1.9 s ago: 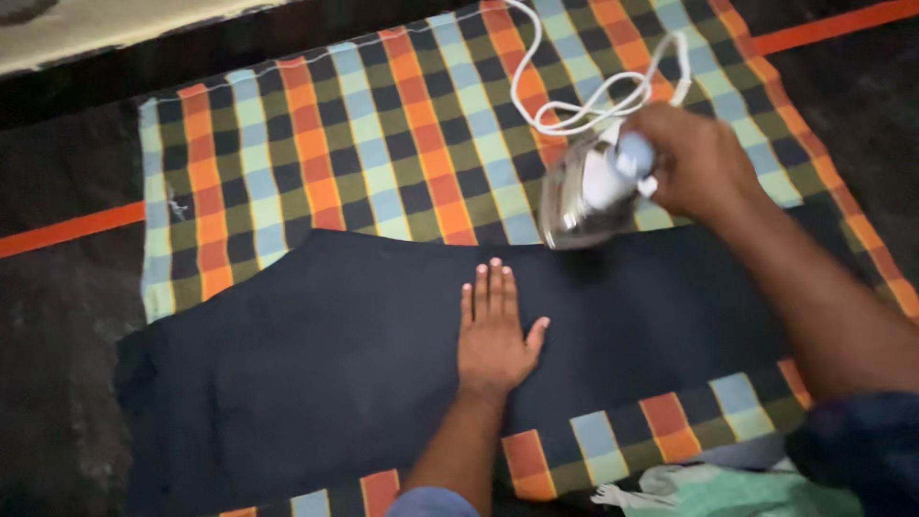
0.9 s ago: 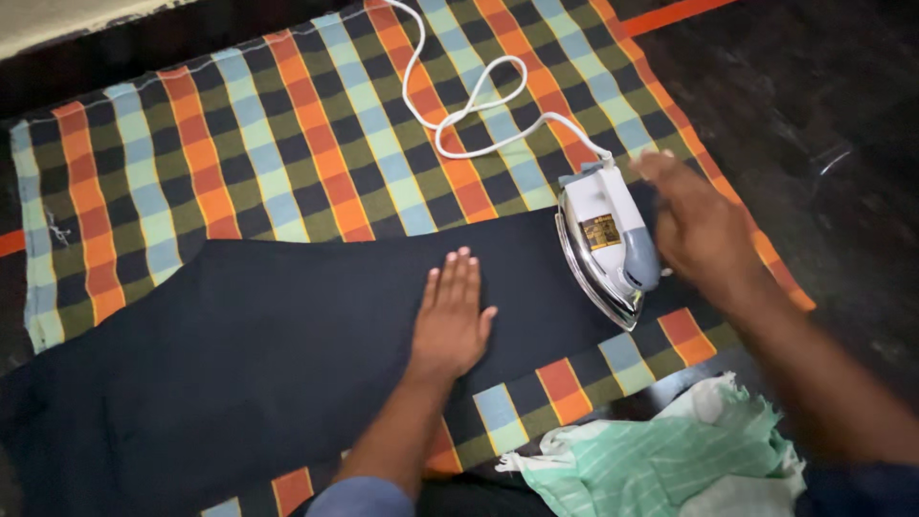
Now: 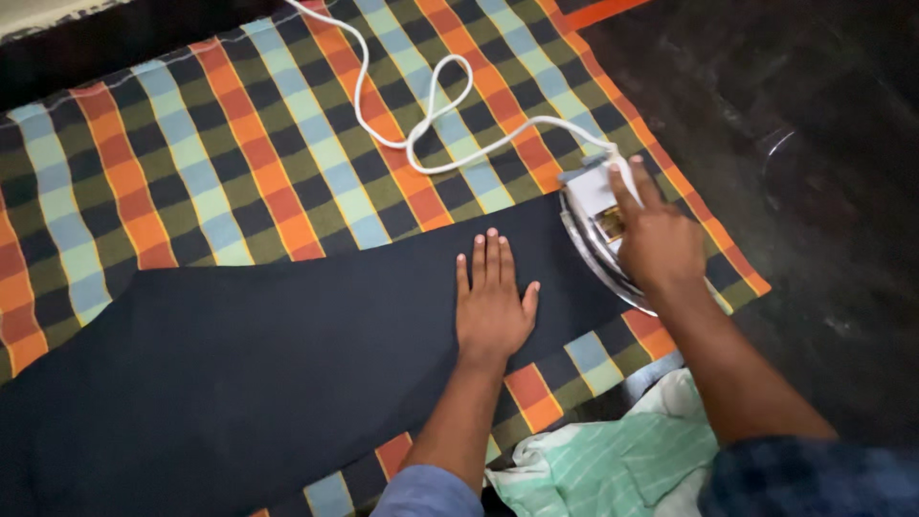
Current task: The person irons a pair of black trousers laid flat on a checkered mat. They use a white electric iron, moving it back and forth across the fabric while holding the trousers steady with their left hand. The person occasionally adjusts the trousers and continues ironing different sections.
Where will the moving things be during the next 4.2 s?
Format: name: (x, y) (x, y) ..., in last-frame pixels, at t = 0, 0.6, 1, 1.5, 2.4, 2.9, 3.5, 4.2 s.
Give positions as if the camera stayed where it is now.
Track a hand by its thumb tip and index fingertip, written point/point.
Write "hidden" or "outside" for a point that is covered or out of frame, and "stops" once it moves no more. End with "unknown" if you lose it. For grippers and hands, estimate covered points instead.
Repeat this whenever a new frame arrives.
white electric iron: (613, 230) (642, 216) (624, 220) (628, 220) (629, 219) (630, 223) (624, 222) (617, 216)
left hand: (536, 284)/(500, 237) (543, 285)/(507, 238) (565, 291)/(520, 234) (577, 298)/(525, 234) (578, 301)/(527, 234) (579, 303)/(528, 234) (578, 301)/(527, 233) (575, 293)/(522, 227)
right hand: (643, 225)/(616, 165) (665, 210)/(648, 147) (634, 205)/(631, 157) (639, 211)/(633, 161) (651, 209)/(639, 159) (654, 212)/(638, 160) (651, 215)/(636, 160) (642, 203)/(626, 154)

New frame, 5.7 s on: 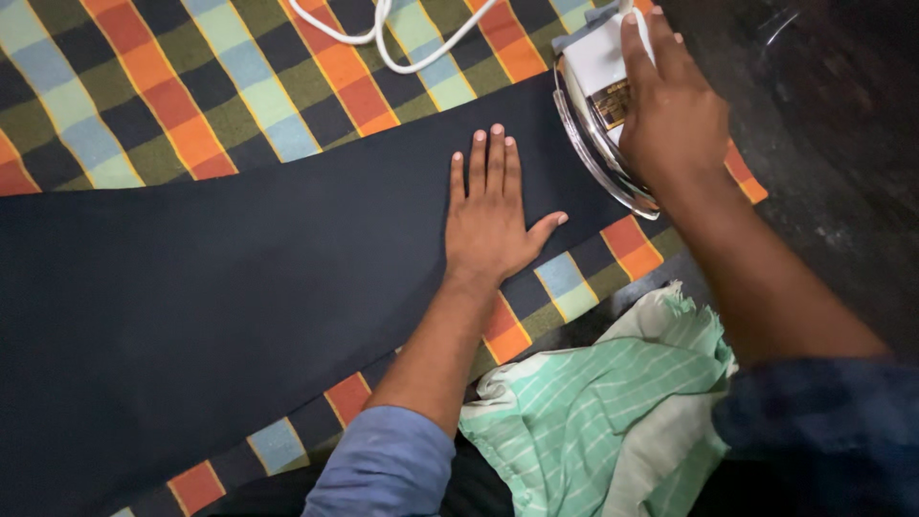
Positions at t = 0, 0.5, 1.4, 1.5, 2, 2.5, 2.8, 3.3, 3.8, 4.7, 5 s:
white electric iron: (613, 109) (610, 104) (606, 110) (601, 110) (602, 107) (590, 100) (599, 128) (591, 117) (584, 110) (586, 131) (577, 114)
right hand: (642, 84)/(629, 16) (640, 82)/(627, 17) (633, 95)/(625, 32) (631, 94)/(627, 31) (632, 92)/(625, 31) (618, 87)/(608, 25) (631, 115)/(622, 54) (621, 101)/(612, 40) (615, 96)/(605, 33) (617, 116)/(608, 57) (603, 99)/(596, 35)

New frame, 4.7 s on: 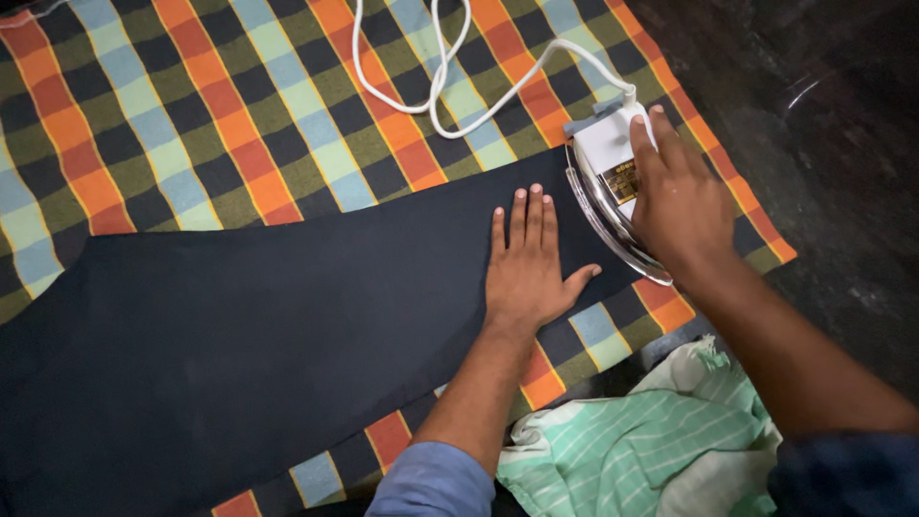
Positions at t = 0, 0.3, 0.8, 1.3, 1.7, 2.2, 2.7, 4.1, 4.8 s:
white electric iron: (620, 187) (611, 172) (611, 185) (603, 178) (596, 177) (596, 185) (601, 184) (577, 186) (573, 191)
left hand: (597, 267)/(542, 195) (595, 268)/(539, 195) (595, 265)/(538, 194) (593, 266)/(537, 194) (591, 267)/(535, 196) (582, 258)/(529, 193) (542, 247)/(491, 190) (483, 251)/(439, 193) (483, 253)/(439, 195)
right hand: (649, 174)/(640, 122) (636, 158)/(627, 103) (639, 170)/(628, 118) (630, 164)/(620, 111) (621, 159)/(610, 106) (622, 174)/(613, 121) (626, 172)/(617, 117) (602, 170)/(591, 120) (594, 174)/(585, 128)

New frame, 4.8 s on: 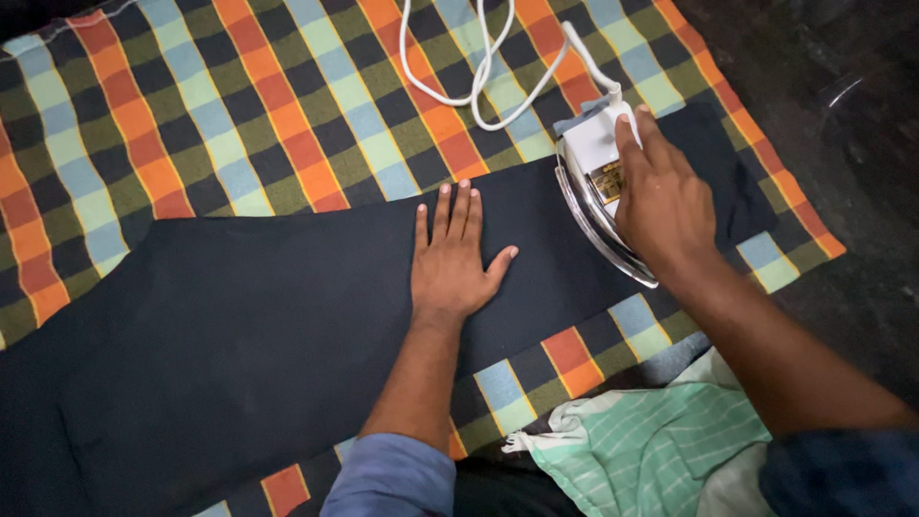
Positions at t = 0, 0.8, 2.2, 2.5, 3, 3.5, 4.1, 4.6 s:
white electric iron: (609, 188) (600, 198) (580, 200) (588, 224) (574, 217) (563, 215) (555, 213) (559, 232)
right hand: (632, 172)/(624, 124) (624, 181)/(616, 131) (601, 187)/(591, 137) (611, 207)/(597, 161) (594, 204)/(584, 155) (581, 198)/(571, 153) (574, 199)/(564, 151) (582, 219)/(567, 169)

